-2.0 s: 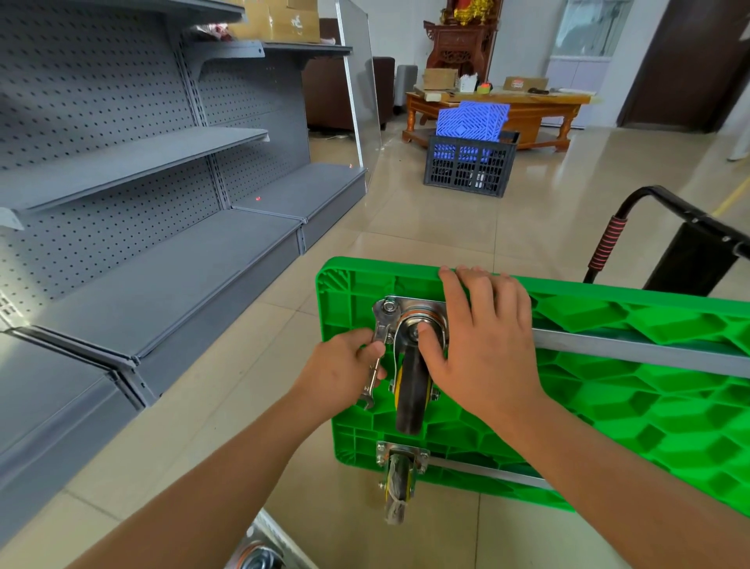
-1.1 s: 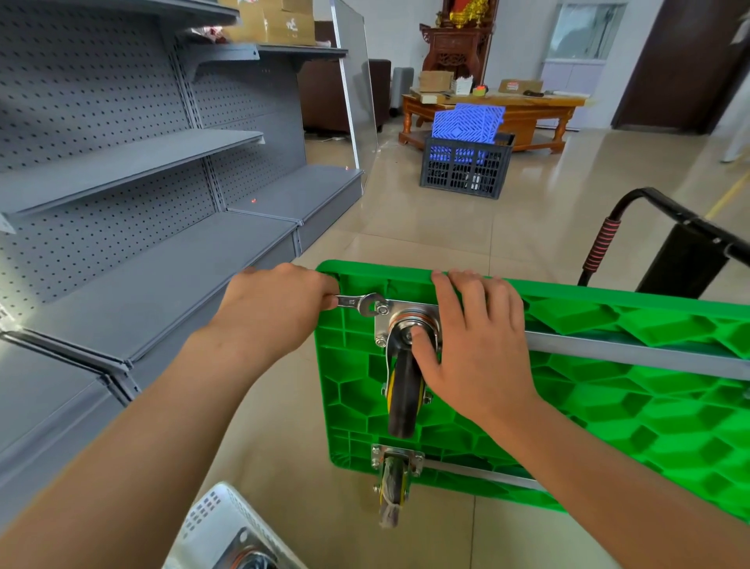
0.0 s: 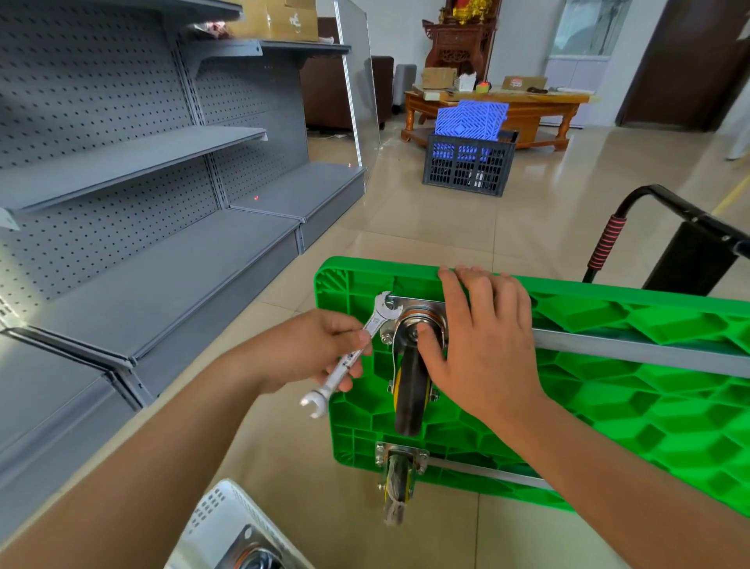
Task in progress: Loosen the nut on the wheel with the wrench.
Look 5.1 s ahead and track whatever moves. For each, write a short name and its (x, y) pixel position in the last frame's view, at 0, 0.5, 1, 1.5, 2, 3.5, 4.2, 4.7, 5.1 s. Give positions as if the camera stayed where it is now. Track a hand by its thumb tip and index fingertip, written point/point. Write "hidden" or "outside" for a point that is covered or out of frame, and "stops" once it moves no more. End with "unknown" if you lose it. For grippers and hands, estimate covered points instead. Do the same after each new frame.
silver open-end wrench: (350, 354) (337, 297) (344, 329) (345, 349) (336, 301) (344, 325) (335, 314) (374, 356) (359, 372)
left hand: (366, 334)/(366, 358) (344, 292)/(333, 303) (355, 317)/(344, 338) (361, 329)/(366, 350) (353, 290)/(342, 295) (355, 314)/(341, 332) (345, 303)/(331, 323) (374, 335)/(370, 365) (371, 339)/(371, 366)

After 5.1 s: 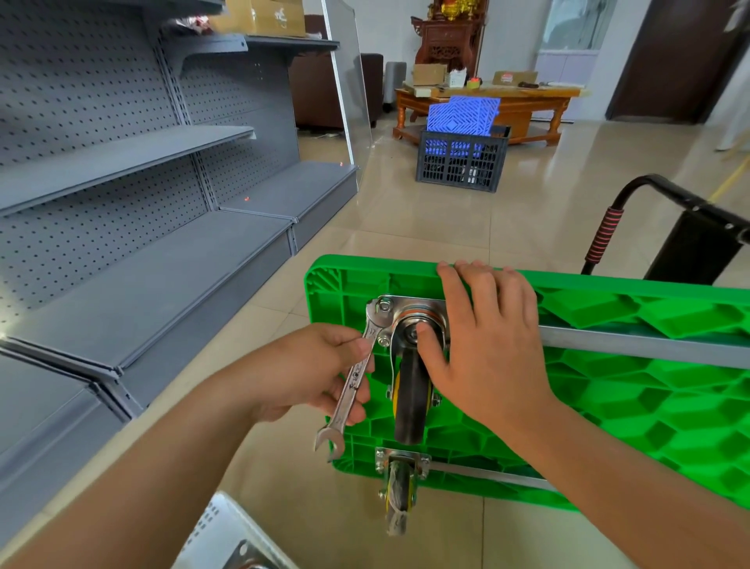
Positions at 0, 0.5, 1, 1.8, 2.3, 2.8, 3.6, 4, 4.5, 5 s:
silver open-end wrench: (355, 378) (359, 362) (322, 353) (330, 307) (330, 300) (339, 279) (369, 367) (328, 341) (357, 333) (353, 340)
left hand: (367, 341)/(368, 370) (386, 350)/(387, 351) (354, 327)/(362, 355) (343, 294)/(332, 308) (344, 287)/(325, 296) (351, 283)/(324, 288) (374, 348)/(381, 367) (344, 336)/(352, 337) (404, 297)/(377, 311) (371, 293)/(375, 328)

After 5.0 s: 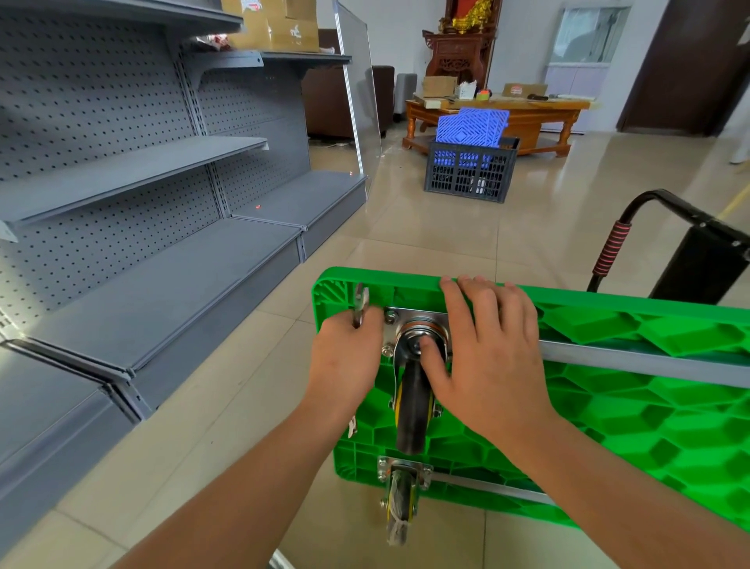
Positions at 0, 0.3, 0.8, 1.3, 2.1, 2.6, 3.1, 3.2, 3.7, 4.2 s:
silver open-end wrench: (357, 350) (361, 344) (361, 346) (366, 344) (364, 346) (362, 357) (357, 367) (363, 370) (483, 405) (549, 515)
small silver nut: (390, 316) hidden hidden hidden hidden hidden (391, 320) (400, 317) (559, 354) (619, 520)
left hand: (376, 305)/(378, 339) (400, 305)/(384, 326) (398, 302)/(380, 342) (405, 306)/(379, 350) (400, 304)/(383, 332) (381, 310)/(394, 336) (384, 310)/(385, 337) (392, 308)/(388, 337) (522, 358)/(516, 378) (555, 510)/(551, 539)
right hand: (432, 330)/(460, 280) (433, 330)/(460, 279) (432, 330)/(460, 280) (433, 330)/(460, 279) (433, 331)/(461, 279) (432, 332)/(460, 279) (400, 332)/(405, 315) (397, 326)/(397, 314) (549, 356)/(541, 355) (607, 519)/(606, 513)

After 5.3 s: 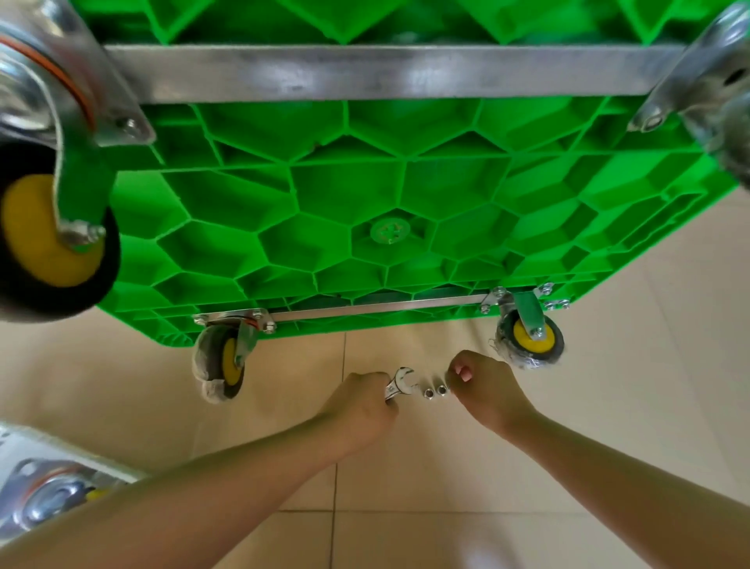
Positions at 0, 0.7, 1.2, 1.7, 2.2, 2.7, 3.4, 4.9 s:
silver open-end wrench: (384, 395) outside outside outside outside outside outside outside
small silver nut: outside outside outside outside outside outside (18, 142) outside
left hand: (386, 397)/(385, 409) outside outside outside outside outside outside outside
right hand: (453, 375)/(452, 383) outside outside outside outside outside outside outside

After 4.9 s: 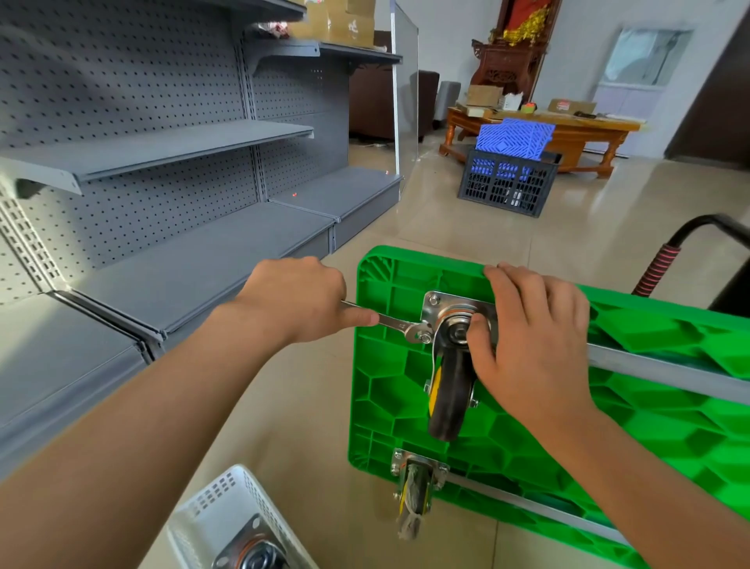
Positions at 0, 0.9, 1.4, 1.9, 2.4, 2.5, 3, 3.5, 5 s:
silver open-end wrench: (366, 316) (375, 351) (372, 345) (373, 322) (378, 310) (377, 308) (381, 306) (384, 303) (373, 323)
left hand: (381, 312)/(316, 310) (390, 346)/(345, 376) (374, 346)/(357, 363) (375, 316)/(364, 325) (390, 300)/(372, 292) (390, 297)/(372, 289) (381, 314)/(359, 306) (387, 305)/(367, 299) (376, 310)/(372, 315)
right hand: (484, 311)/(500, 269) (483, 309)/(501, 269) (491, 311)/(497, 274) (490, 371)/(445, 398) (466, 350)/(443, 358) (463, 350)/(442, 361) (463, 349)/(440, 366) stops

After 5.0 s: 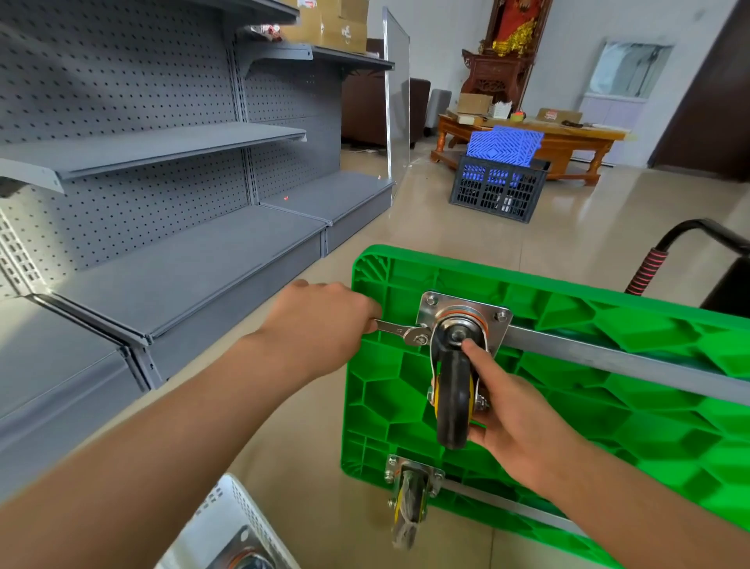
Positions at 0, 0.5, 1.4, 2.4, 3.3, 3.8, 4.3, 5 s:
silver open-end wrench: (368, 324) (375, 306) (415, 402) (372, 319) (394, 395) (360, 331) (370, 317) (399, 387)
left hand: (371, 310)/(366, 316) (356, 294)/(363, 297) (417, 394)/(425, 410) (368, 306)/(367, 317) (401, 381)/(406, 400) (363, 320)/(365, 332) (361, 304)/(369, 320) (403, 372)/(407, 393)

